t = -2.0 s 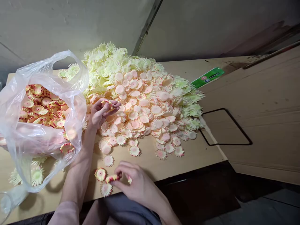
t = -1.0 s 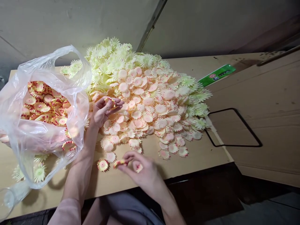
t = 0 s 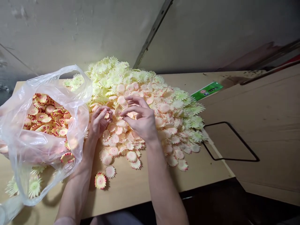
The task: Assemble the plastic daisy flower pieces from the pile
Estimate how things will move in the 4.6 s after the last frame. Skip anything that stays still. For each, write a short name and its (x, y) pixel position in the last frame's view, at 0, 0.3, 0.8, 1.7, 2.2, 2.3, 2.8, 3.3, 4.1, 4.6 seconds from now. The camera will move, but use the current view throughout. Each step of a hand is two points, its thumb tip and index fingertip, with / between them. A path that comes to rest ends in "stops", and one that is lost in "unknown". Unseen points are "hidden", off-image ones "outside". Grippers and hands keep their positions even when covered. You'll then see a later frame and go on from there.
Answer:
stack of red-tipped yellow daisy pieces: (120, 116) (112, 111) (114, 111) (113, 111) (112, 113) (113, 113) (114, 111) (114, 110) stops
left hand: (108, 109)/(108, 110) (111, 112)/(107, 110) (110, 111)/(112, 113) (110, 110)/(110, 114) (112, 111)/(111, 110) (112, 110)/(111, 110) (110, 109)/(112, 110) (114, 112)/(112, 108) (116, 113)/(113, 115) (115, 113)/(114, 116)
right hand: (120, 113)/(121, 115) (114, 113)/(110, 113) (113, 115)/(115, 109) (111, 112)/(113, 107) (113, 112)/(119, 107) (114, 113)/(119, 108) (115, 112)/(119, 107) (116, 113)/(119, 108) (116, 113)/(121, 108) (118, 115)/(123, 107)

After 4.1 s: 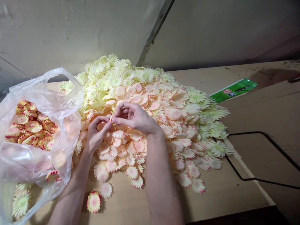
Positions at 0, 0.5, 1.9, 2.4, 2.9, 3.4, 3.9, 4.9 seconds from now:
right hand: (111, 124)/(118, 116) (112, 125)/(119, 116) (115, 123)/(119, 119) (120, 119)/(120, 119) (115, 120)/(112, 121) (112, 124)/(112, 123) (113, 123)/(112, 124) (113, 124)/(113, 126)

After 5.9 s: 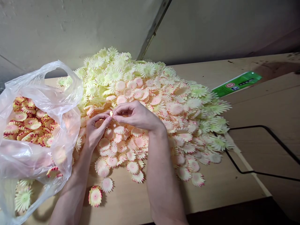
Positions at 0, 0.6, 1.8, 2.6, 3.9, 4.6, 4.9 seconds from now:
left hand: (112, 117)/(113, 119) (113, 120)/(114, 123) (106, 122)/(106, 125) (103, 120)/(104, 124) (112, 120)/(111, 124) (113, 120)/(111, 122) (113, 119)/(111, 121)
right hand: (113, 119)/(113, 122) (114, 121)/(115, 126) (122, 113)/(123, 114) (127, 104)/(127, 107) (115, 123)/(115, 116) (111, 122)/(113, 117) (115, 111)/(121, 108)

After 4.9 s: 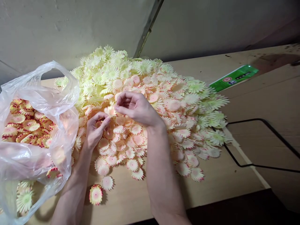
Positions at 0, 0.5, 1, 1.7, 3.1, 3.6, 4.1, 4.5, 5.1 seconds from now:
right hand: (113, 110)/(118, 106) (128, 93)/(132, 89) (111, 118)/(110, 114) (110, 117)/(110, 114) (110, 116)/(112, 113) (123, 99)/(130, 95) (111, 115)/(114, 113) (111, 117)/(113, 114) (113, 117)/(112, 115)

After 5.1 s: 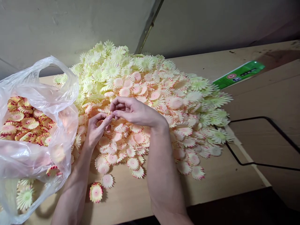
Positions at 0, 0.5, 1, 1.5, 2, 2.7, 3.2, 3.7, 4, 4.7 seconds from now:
right hand: (113, 115)/(112, 113) (112, 116)/(111, 113) (111, 116)/(112, 113) (111, 117)/(111, 112) (112, 117)/(111, 113) (113, 116)/(113, 112) (112, 113)/(114, 110) (113, 119)/(114, 112) (114, 114)/(116, 109) (113, 116)/(115, 113)

